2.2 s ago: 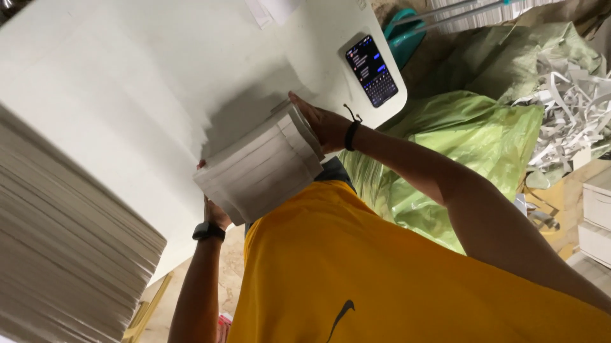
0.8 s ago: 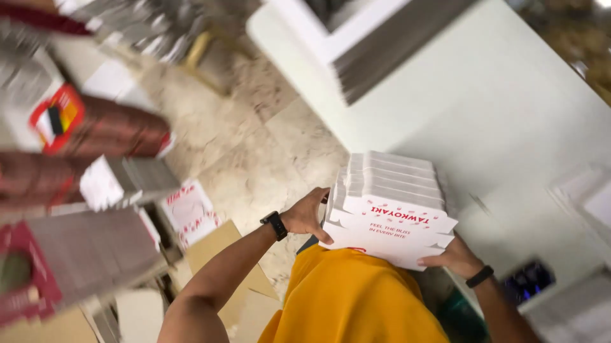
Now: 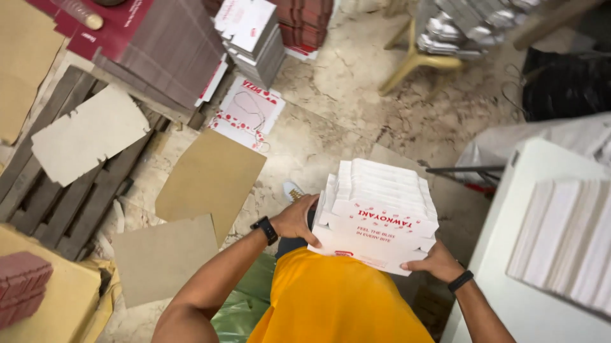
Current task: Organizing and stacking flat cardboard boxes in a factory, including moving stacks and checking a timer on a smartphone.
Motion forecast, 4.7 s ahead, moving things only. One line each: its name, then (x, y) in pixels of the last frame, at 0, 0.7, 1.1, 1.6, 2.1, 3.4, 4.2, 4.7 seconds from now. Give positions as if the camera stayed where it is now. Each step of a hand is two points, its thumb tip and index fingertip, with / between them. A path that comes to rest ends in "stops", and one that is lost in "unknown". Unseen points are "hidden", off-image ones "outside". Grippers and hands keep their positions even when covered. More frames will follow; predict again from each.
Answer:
thick stack of white Tawkoyaki flat boxes: (377, 217) (278, 58) (258, 11) (247, 7) (250, 8) hidden hidden hidden
left hand: (322, 247)/(331, 196) (260, 96)/(246, 84) (253, 35)/(246, 45) (250, 18)/(244, 42) (252, 19)/(238, 49) (287, 125)/(287, 121) (443, 308)/(441, 300) outside
right hand: (402, 267)/(405, 230) (320, 59)/(311, 49) outside outside outside (284, 254)/(283, 261) outside outside

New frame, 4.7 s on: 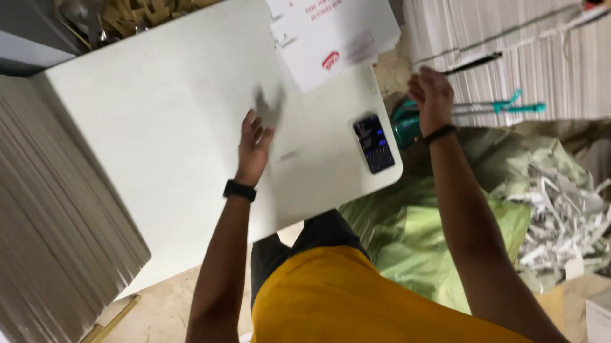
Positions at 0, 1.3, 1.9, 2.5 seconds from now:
stack of white Tawkoyaki flat boxes: (331, 36) (284, 203) (284, 228) (279, 202)
left hand: (270, 130)/(250, 114) (267, 234)/(246, 218) (247, 276)/(241, 241) (244, 233)/(215, 184)
right hand: (421, 77)/(420, 73) (333, 190)/(332, 190) (328, 231)/(322, 221) (318, 212)/(314, 159)

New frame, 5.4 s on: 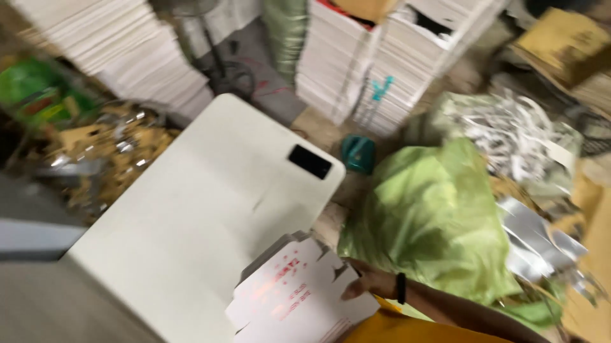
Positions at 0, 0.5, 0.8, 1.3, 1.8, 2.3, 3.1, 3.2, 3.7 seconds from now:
stack of white Tawkoyaki flat boxes: (299, 293) (356, 338) outside outside outside outside outside outside outside
right hand: (348, 297)/(326, 274) outside/(379, 309) outside/(426, 342) outside outside outside outside outside outside

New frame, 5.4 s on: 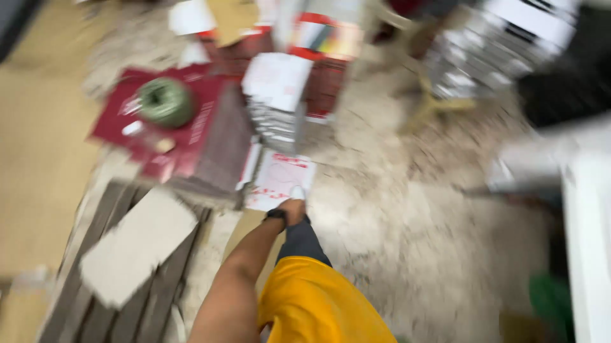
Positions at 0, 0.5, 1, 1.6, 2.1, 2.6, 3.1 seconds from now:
left hand: (305, 209)/(303, 210) (302, 256)/(299, 253) (455, 253)/(446, 249) (478, 270)/(470, 268) outside outside outside

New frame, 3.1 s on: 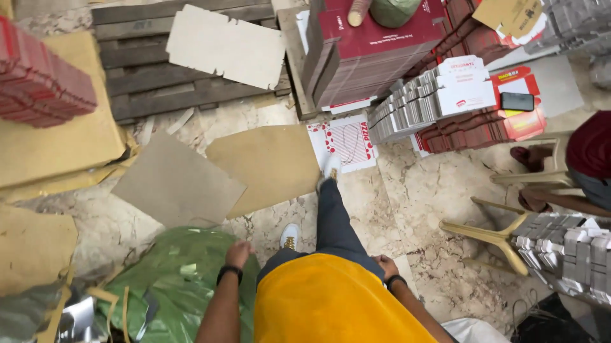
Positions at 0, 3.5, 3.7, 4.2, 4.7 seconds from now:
roll of green plastic twine: (394, 11) (285, 337) outside outside outside
left hand: (247, 243)/(252, 251) (266, 106)/(263, 105) (314, 139)/(306, 138) (344, 260)/(341, 256) outside
right hand: (374, 260)/(374, 262) (271, 334)/(278, 337) outside outside outside

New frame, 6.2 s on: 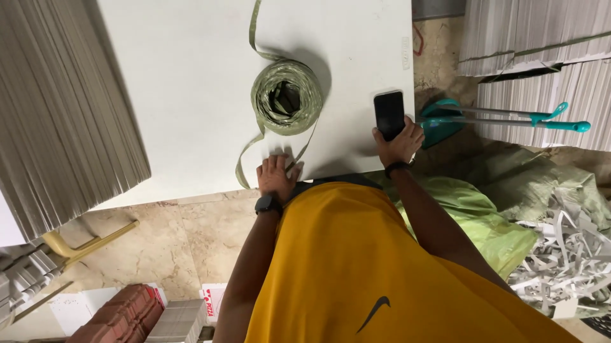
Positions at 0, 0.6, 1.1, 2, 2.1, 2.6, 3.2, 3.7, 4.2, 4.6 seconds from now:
left hand: (301, 168)/(288, 158) (308, 186)/(306, 187) (296, 195)/(297, 193) (290, 194)/(286, 194) (289, 192)/(285, 192) (287, 195)/(284, 195) (290, 192)/(287, 194) stops
right hand: (375, 133)/(406, 117) (380, 156)/(413, 140) (374, 127)/(383, 106) (398, 148)/(405, 138) (397, 148)/(398, 144) (389, 151)/(408, 126) (398, 138)/(403, 129) (392, 144)/(402, 130) (396, 143)/(403, 130) (387, 143)/(403, 130)

